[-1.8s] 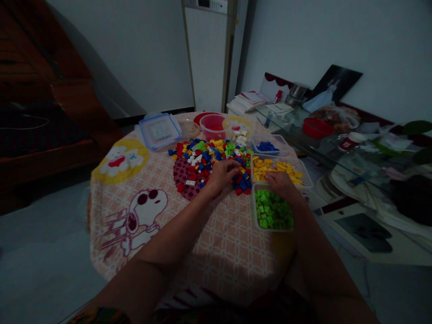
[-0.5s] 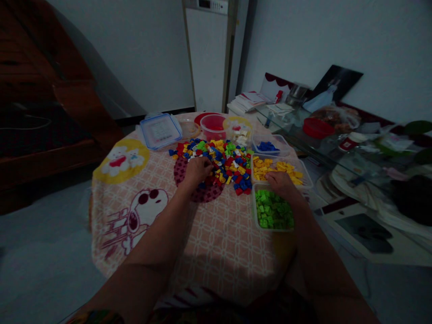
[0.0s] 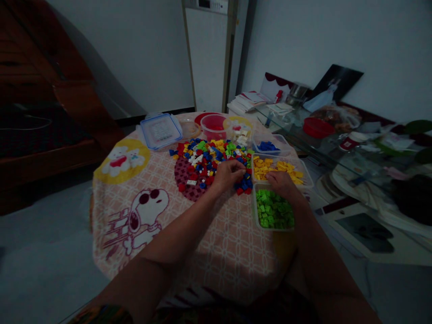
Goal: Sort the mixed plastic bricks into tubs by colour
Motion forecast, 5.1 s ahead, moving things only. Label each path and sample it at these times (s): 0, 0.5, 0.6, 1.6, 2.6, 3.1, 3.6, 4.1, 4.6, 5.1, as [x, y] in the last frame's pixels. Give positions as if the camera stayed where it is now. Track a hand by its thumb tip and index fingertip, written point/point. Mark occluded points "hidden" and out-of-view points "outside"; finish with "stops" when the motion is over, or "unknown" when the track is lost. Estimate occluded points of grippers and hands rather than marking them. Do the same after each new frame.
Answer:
left hand: [245, 172]/[245, 171] [243, 175]/[249, 169] [238, 173]/[243, 169] [226, 168]/[225, 167] [217, 165]/[221, 165] [216, 172]/[221, 167] [231, 168]/[233, 165] [251, 179]/[257, 170] [219, 169]/[222, 166] [218, 178]/[217, 176]

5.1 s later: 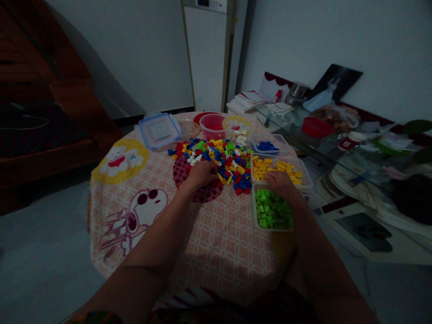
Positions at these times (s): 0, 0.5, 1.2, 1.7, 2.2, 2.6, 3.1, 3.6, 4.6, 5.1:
left hand: [217, 178]/[216, 175] [220, 178]/[218, 178] [230, 171]/[228, 173] [252, 177]/[251, 169] [212, 168]/[214, 169] [218, 179]/[217, 176] [213, 175]/[214, 175] [219, 178]/[217, 178] [232, 168]/[234, 169] [225, 183]/[222, 182]

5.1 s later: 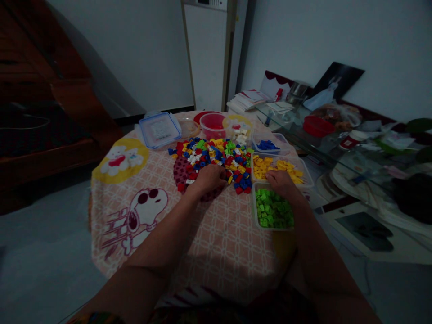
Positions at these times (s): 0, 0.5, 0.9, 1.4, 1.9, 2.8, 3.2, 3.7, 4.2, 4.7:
left hand: [225, 183]/[223, 181] [221, 181]/[223, 179] [243, 171]/[243, 170] [236, 171]/[240, 168] [222, 180]/[222, 179] [248, 173]/[253, 166] [239, 171]/[244, 170] [213, 171]/[217, 170] [222, 171]/[223, 168] [236, 169]/[237, 168]

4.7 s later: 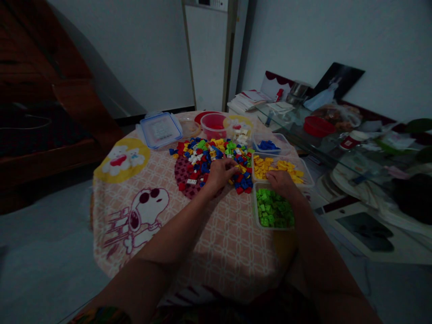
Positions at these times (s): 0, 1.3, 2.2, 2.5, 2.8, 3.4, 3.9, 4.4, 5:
left hand: [237, 169]/[238, 168] [225, 172]/[225, 172] [250, 174]/[253, 166] [237, 169]/[242, 165] [228, 170]/[232, 168] [229, 171]/[230, 169] [224, 166]/[229, 166] [251, 177]/[257, 167] [230, 182]/[231, 181]

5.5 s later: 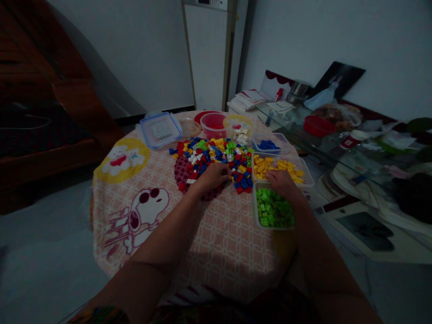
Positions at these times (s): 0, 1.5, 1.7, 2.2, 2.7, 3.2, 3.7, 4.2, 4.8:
small yellow brick: hidden hidden hidden hidden hidden hidden hidden [242, 171] [251, 164]
left hand: [229, 178]/[229, 179] [250, 179]/[258, 180] [250, 179]/[258, 180] [250, 180]/[258, 181] [239, 178]/[242, 176] [226, 167]/[232, 166] [239, 176]/[243, 172] [243, 175]/[242, 172] [247, 169]/[252, 162]
right hand: [267, 175]/[269, 184] [266, 174]/[264, 179] [271, 172]/[270, 177] [264, 173]/[262, 174] stops

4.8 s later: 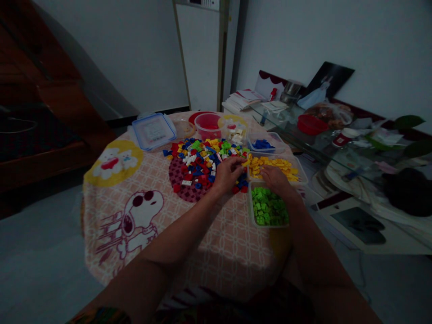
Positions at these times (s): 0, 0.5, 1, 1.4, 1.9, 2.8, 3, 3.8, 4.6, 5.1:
left hand: [242, 169]/[246, 161] [232, 169]/[238, 164] [237, 177]/[238, 177] [239, 174]/[239, 174] [250, 173]/[254, 167] [235, 181]/[235, 182] [238, 175]/[236, 177] [248, 175]/[252, 168] [254, 182]/[255, 171] [256, 187]/[255, 173]

